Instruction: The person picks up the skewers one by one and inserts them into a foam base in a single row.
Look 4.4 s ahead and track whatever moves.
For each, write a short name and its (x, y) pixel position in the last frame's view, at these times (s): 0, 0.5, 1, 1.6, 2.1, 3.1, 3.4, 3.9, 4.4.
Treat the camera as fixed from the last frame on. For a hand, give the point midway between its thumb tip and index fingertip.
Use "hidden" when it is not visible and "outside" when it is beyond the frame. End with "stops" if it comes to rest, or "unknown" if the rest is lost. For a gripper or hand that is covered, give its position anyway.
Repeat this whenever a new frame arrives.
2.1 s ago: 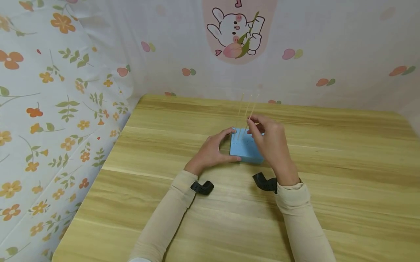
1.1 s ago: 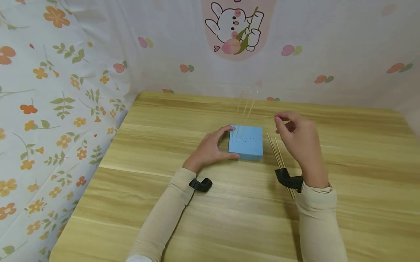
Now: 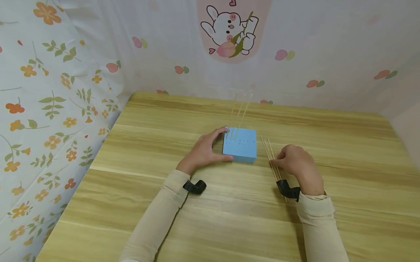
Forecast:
thin bamboo skewer: (274, 167) (274, 167) (274, 165) (276, 166) (276, 165) (274, 115) (257, 112) (254, 115) (252, 115)
right hand: (276, 167) (274, 165) (275, 164) (278, 166) (279, 164) (273, 116) (256, 116) (254, 117) (251, 119)

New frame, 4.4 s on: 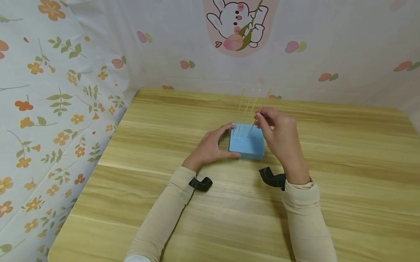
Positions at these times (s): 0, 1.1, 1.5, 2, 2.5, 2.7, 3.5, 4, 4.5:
right hand: (259, 115) (257, 116) (256, 116) (256, 117) (283, 119) (292, 137) (288, 163) stops

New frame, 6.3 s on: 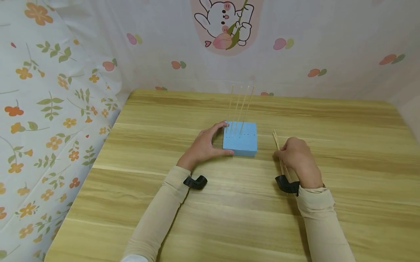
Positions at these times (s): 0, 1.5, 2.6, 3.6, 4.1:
thin bamboo skewer: (283, 159) (265, 104) (253, 111) stops
right hand: (281, 159) (263, 107) (253, 113) stops

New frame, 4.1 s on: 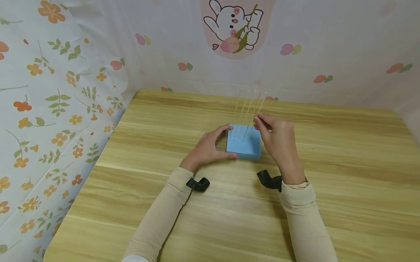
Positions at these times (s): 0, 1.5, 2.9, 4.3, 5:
thin bamboo skewer: (285, 166) (285, 166) (288, 167) (290, 168) (302, 140)
right hand: (257, 117) (277, 117) (288, 167) (287, 168) (301, 141)

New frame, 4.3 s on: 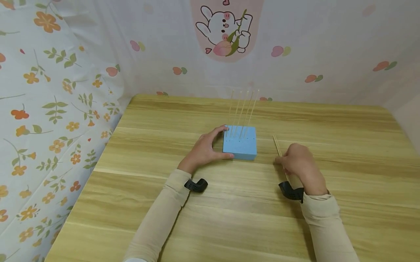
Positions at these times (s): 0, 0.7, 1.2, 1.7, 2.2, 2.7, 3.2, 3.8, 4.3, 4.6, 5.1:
thin bamboo skewer: (283, 165) (294, 138) (287, 122) (274, 112) (260, 116) stops
right hand: (282, 166) (294, 139) (287, 129) (271, 116) (260, 120) (258, 120) (256, 120) (257, 119) (257, 120) (257, 118) (289, 118)

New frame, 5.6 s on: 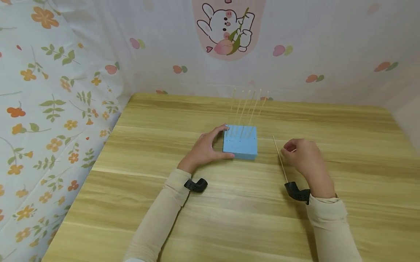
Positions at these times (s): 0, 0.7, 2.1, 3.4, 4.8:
thin bamboo skewer: (282, 166) (284, 161) (274, 109) (266, 114) (266, 116)
right hand: (285, 150) (283, 161) (272, 113) (266, 116) (266, 117)

